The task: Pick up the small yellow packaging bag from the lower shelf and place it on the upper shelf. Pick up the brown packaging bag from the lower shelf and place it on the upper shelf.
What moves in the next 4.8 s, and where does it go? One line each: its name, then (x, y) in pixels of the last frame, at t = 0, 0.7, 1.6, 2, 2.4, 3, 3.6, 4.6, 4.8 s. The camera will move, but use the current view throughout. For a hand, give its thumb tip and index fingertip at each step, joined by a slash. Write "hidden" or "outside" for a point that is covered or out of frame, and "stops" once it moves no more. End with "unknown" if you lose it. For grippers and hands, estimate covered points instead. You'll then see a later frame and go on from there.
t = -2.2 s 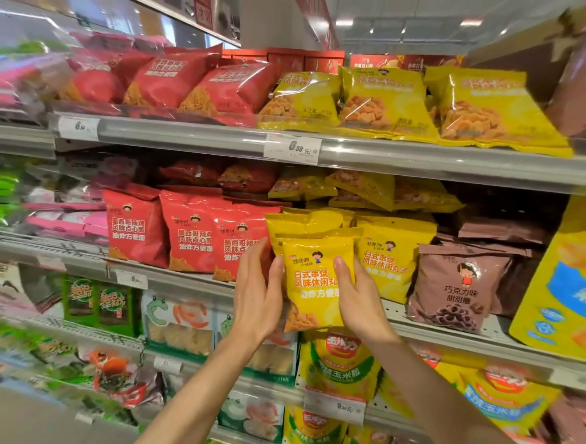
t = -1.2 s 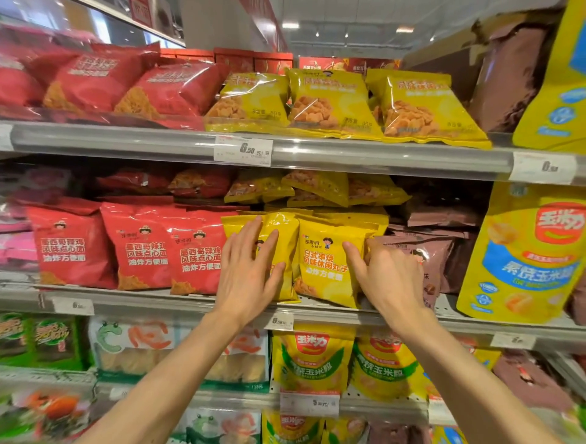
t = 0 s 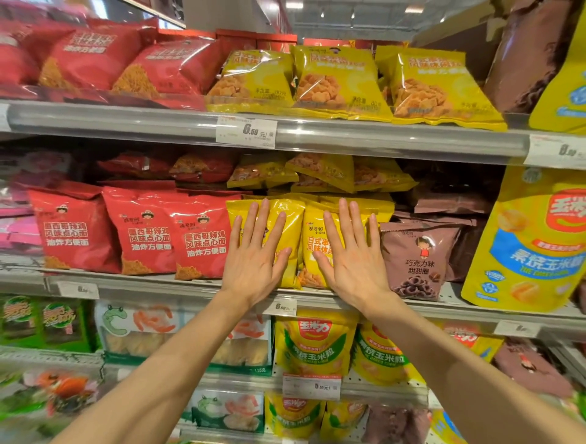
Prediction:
small brown chocolate snack bag: (385, 427) (385, 427) (385, 427) (385, 427) (385, 427) (389, 423) (389, 432) outside outside
small brown chocolate snack bag: (417, 428) (417, 428) (417, 428) (417, 428) (417, 428) (422, 423) (424, 422) outside outside
left hand: (286, 246)/(279, 211) (325, 287)/(316, 259) (473, 402)/(456, 381) (442, 428)/(429, 410) outside/(396, 436) (388, 439)/(363, 419) (395, 438)/(373, 429) outside outside
right hand: (318, 250)/(333, 211) (395, 297)/(411, 266) (565, 424)/(552, 407) outside/(523, 431) outside (415, 443)/(434, 417) (419, 440)/(435, 408) outside outside

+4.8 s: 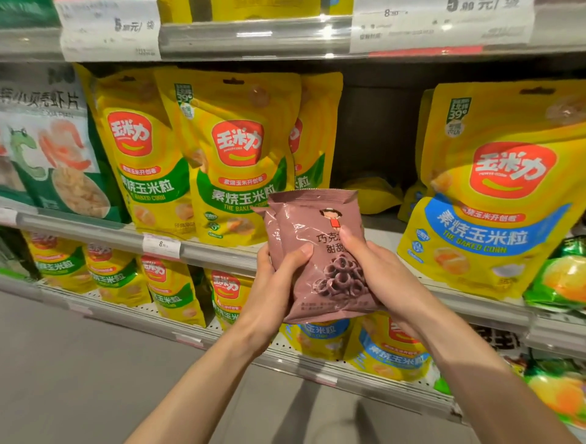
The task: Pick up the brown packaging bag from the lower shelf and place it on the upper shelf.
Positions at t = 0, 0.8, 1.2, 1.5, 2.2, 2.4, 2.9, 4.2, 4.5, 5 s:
small brown chocolate snack bag: (322, 255) (304, 13) hidden hidden hidden hidden hidden hidden hidden hidden
right hand: (336, 228)/(323, 241) outside unknown

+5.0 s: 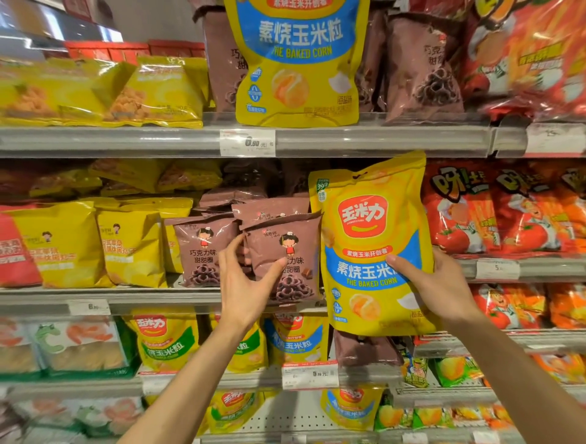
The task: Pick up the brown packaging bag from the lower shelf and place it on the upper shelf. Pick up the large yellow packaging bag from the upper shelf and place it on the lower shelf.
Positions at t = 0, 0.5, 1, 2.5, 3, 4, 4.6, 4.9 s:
small brown chocolate snack bag: (270, 211) (271, 214) (280, 223) (272, 245) (272, 245) (272, 245) (272, 245) hidden
small brown chocolate snack bag: (285, 259) (286, 265) (290, 270) (338, 246) (340, 246) hidden (331, 261) hidden
large yellow and blue corn bag: (374, 245) (374, 245) (387, 246) (408, 250) (410, 253) (359, 280) (270, 344) (272, 379)
left hand: (285, 260)/(246, 236) (283, 265)/(262, 251) (285, 270)/(262, 253) (338, 253)/(322, 226) (330, 274)/(331, 234) (353, 300)/(336, 286) (244, 368)/(232, 344) (250, 412)/(238, 387)
right hand: (392, 257)/(395, 241) (393, 257)/(396, 242) (411, 256)/(413, 242) (437, 261)/(439, 250) (444, 265)/(443, 256) (400, 309)/(400, 297) (281, 377)/(285, 362) (287, 420)/(289, 401)

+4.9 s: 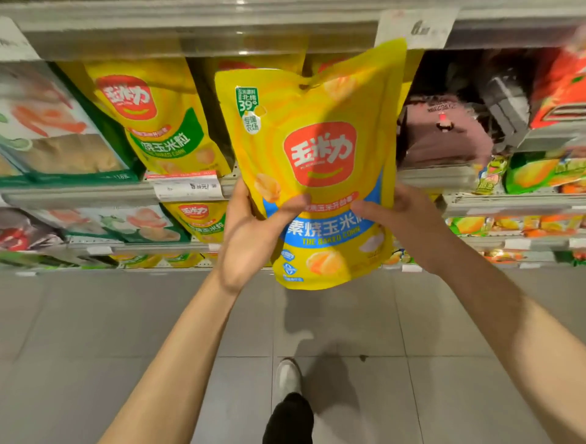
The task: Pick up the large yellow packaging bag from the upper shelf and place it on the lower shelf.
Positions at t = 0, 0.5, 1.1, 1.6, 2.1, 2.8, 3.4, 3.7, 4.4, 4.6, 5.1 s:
large yellow and blue corn bag: (319, 174) (326, 271) (331, 246) (324, 210) (321, 212) (315, 211) (317, 215) (321, 213) (326, 219) stops
left hand: (299, 201)/(279, 171) (318, 278)/(305, 260) (322, 261)/(302, 236) (315, 221)/(293, 198) (313, 229)/(288, 204) (305, 227)/(283, 203) (306, 228)/(289, 206) (303, 227)/(297, 217) (303, 244)/(288, 225) (307, 264)/(298, 245) (316, 290)/(305, 271)
right hand: (354, 207)/(352, 189) (342, 277)/(341, 264) (342, 244)/(342, 236) (336, 208)/(345, 200) (332, 218)/(344, 205) (331, 221)/(339, 224) (356, 199)/(349, 203) (360, 188)/(353, 182) (342, 227)/(353, 209) (336, 257)/(344, 238) (357, 280)/(359, 269)

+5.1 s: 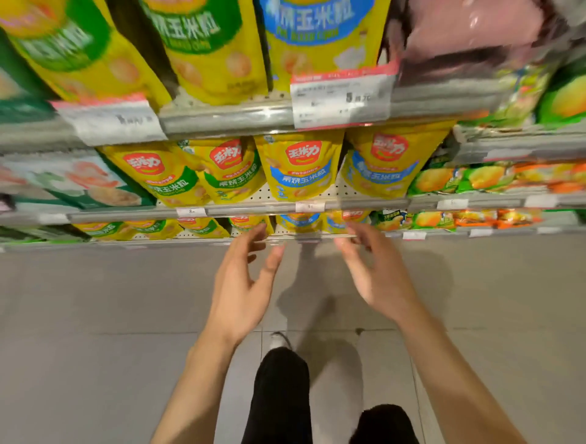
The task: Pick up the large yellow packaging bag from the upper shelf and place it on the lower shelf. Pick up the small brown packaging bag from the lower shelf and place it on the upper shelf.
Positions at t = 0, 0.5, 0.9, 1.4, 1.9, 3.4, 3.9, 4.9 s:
pair of small brown chocolate snack bags: (472, 32) (472, 32) (472, 32) (456, 17) (450, 40) outside hidden hidden
left hand: (277, 248)/(267, 225) outside outside outside/(422, 5) outside/(422, 12) unknown
right hand: (337, 236)/(344, 224) (522, 41)/(526, 30) outside outside outside/(496, 11) unknown

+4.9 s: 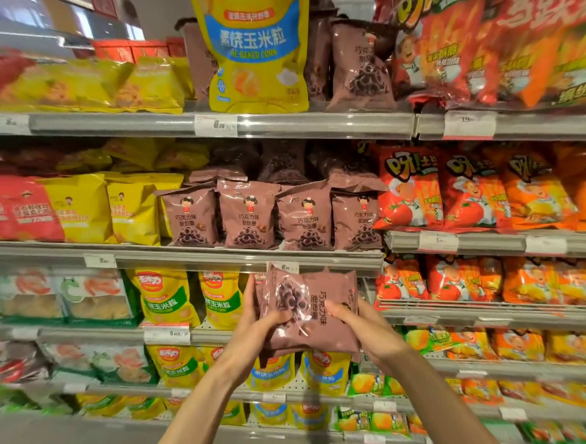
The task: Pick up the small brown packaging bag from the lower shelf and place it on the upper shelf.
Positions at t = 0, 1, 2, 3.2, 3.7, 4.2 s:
pair of small brown chocolate snack bags: (309, 309) (209, 88) (149, 74) (217, 67) (232, 70) (229, 64)
large yellow and blue corn bag: (255, 44) (255, 44) (265, 19) outside outside (341, 6)
left hand: (293, 315)/(257, 269) (195, 76)/(176, 68) (127, 57)/(115, 62) (202, 42)/(189, 47) (218, 66)/(206, 65) (217, 61)/(183, 54)
right hand: (325, 304)/(323, 292) (213, 44)/(234, 38) (249, 42)/(278, 41) outside (320, 6)/outside (334, 1)/outside

